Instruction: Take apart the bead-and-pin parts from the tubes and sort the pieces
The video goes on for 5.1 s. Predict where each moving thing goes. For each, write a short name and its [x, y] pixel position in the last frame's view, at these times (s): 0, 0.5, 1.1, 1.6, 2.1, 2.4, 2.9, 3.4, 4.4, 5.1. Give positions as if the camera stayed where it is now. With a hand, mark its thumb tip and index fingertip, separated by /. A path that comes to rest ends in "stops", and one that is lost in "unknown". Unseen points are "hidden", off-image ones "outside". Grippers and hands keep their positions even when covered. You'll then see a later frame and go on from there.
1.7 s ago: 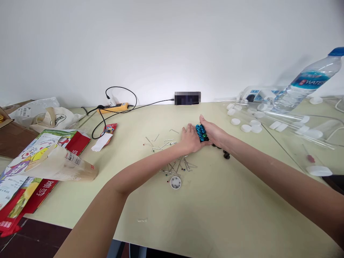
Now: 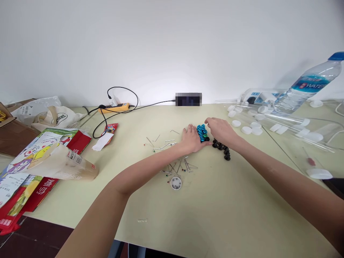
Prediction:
green bead: hidden hidden [149, 160] [153, 158] [199, 145] [203, 140] stops
black bead: hidden hidden [163, 161] [187, 152] [209, 144] [208, 143] stops
right hand: [214, 128]/[206, 125] [212, 129]/[204, 129] [165, 165]/[161, 164] [186, 149]/[185, 152] [211, 143]/[211, 146] [214, 143]/[212, 140] [214, 142]/[209, 136] [212, 143]/[204, 139] [191, 170]/[187, 169] [192, 165]/[188, 163]

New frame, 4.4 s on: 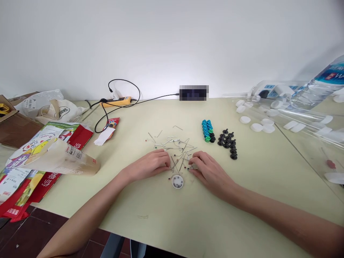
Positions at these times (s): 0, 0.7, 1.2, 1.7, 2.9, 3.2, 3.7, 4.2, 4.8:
L-shaped metal pin: hidden [181, 164] [181, 164] [181, 164] [188, 163] [187, 165] [193, 171] [198, 176] [194, 168]
left hand: [169, 167]/[169, 170] [166, 152]/[165, 150] [165, 150]/[164, 148] [164, 149]/[165, 150] [175, 178]/[181, 170] [178, 173]/[181, 169] [189, 171]/[186, 162] [190, 165]/[190, 164] [188, 166]/[189, 172]
right hand: [194, 168]/[190, 167] [196, 163]/[191, 161] [194, 165]/[191, 162] [194, 164]/[196, 165] [198, 156]/[195, 158] [195, 159]/[192, 162] [194, 162]/[191, 164] [198, 162]/[192, 165] [202, 172]/[204, 177]

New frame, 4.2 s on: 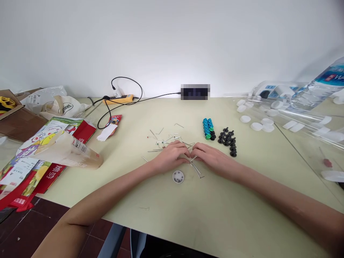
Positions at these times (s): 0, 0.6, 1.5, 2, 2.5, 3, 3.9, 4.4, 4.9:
L-shaped metal pin: [198, 171] [194, 164] [201, 166] [204, 169] [204, 169] [207, 172] [211, 173] [206, 180] [209, 184]
L-shaped metal pin: [196, 168] [195, 163] [200, 163] [204, 164] [205, 168] [203, 170] [207, 172] [214, 171] [215, 172]
L-shaped metal pin: hidden hidden hidden hidden [206, 162] [218, 168] [221, 159] [224, 158] [228, 158]
left hand: [190, 161]/[191, 160] [189, 162]/[189, 168] [189, 162]/[189, 168] [191, 163]/[191, 167] [194, 169]/[195, 171] [196, 168]/[201, 167] [201, 161]/[200, 166] [201, 171]/[196, 175] [210, 171]/[208, 167]
right hand: [198, 158]/[193, 161] [202, 168]/[204, 173] [205, 160]/[212, 166] [210, 157]/[208, 163] [210, 162]/[208, 168] [223, 163]/[223, 171] [239, 169]/[231, 177] [250, 167]/[235, 167] [236, 164]/[242, 169]

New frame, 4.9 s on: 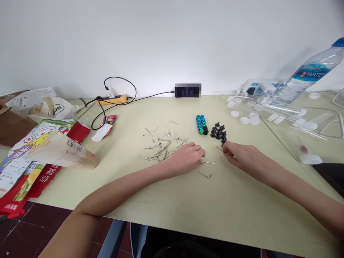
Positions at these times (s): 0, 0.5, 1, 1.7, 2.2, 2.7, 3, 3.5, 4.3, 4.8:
L-shaped metal pin: [209, 163] [204, 165] [205, 164] [206, 164] [202, 166] [202, 167] stops
L-shaped metal pin: [220, 149] [204, 156] [214, 157] [215, 142] [212, 149] [200, 158] [202, 159] [204, 165] [205, 168] [204, 167]
left hand: [204, 163]/[202, 159] [198, 159]/[195, 161] [201, 162]/[200, 156] [200, 158]/[200, 161] [195, 159]/[194, 163] [199, 163]/[193, 159] [198, 166]/[190, 159] [200, 164]/[200, 159] [199, 163]/[197, 165] [199, 164]/[196, 165]
right hand: [227, 154]/[232, 158] [218, 158]/[214, 162] [216, 157]/[213, 159] [220, 148]/[217, 147] [228, 151]/[221, 157] [205, 150]/[202, 155] [206, 152]/[198, 154] [210, 162]/[202, 164] [211, 163]/[207, 169] [211, 167]/[206, 168]

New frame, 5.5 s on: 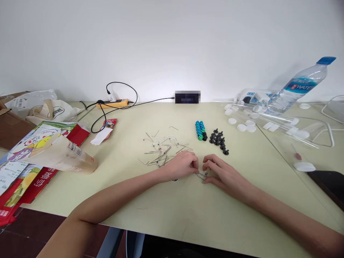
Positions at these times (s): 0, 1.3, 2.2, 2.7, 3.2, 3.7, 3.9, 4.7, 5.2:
L-shaped metal pin: [201, 178] [196, 168] stops
L-shaped metal pin: [202, 175] [196, 167] stops
L-shaped metal pin: [204, 174] [196, 166] stops
L-shaped metal pin: hidden hidden [178, 138] [192, 161] [195, 161] [195, 164] [195, 164] [198, 166] [197, 166]
left hand: [198, 171]/[197, 173] [166, 144]/[174, 141] [154, 153]/[165, 149] [185, 161]/[187, 159] [187, 157]/[189, 160] [195, 168]/[193, 164] [194, 167]/[193, 164] [196, 167]/[194, 166] [175, 148]/[175, 148]
right hand: [206, 177]/[205, 173] [194, 149]/[193, 154] [186, 137]/[186, 142] [203, 162]/[196, 162] [202, 155]/[201, 160] [201, 159]/[200, 165] [203, 160]/[200, 167] [204, 165]/[202, 168] [172, 127]/[174, 127]

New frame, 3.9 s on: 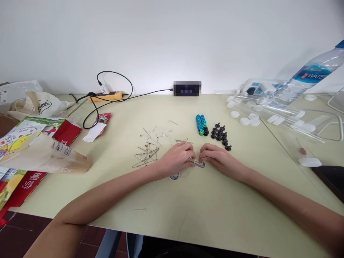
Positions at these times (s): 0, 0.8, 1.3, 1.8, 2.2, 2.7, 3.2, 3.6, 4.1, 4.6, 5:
L-shaped metal pin: [173, 122] [173, 122] [170, 121] [184, 131] [191, 149] [201, 157] [197, 161] [197, 163] stops
left hand: [196, 164]/[194, 161] [197, 164]/[195, 164] [175, 145]/[175, 145] [164, 139]/[167, 140] [183, 152]/[183, 157] [186, 158]/[185, 162] [190, 165]/[190, 160] [194, 167]/[190, 162] [199, 165]/[194, 163] [195, 158]/[194, 153] [157, 127]/[159, 128]
right hand: [205, 157]/[201, 164] [206, 163]/[203, 165] [171, 122]/[173, 122] [185, 128]/[179, 131] [202, 152]/[196, 155] [206, 147]/[206, 153] [203, 153]/[204, 158] [202, 157]/[201, 161] [202, 158]/[201, 165] [203, 151]/[201, 158] [204, 153]/[201, 158]

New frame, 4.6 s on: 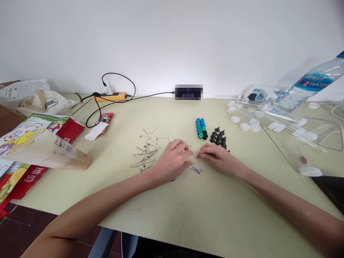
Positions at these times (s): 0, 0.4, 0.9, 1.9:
L-shaped metal pin: hidden [156, 130] [179, 130] [193, 159]
left hand: [192, 161]/[192, 156] [157, 129]/[159, 130] [177, 133]/[177, 135] [191, 157]/[189, 162]

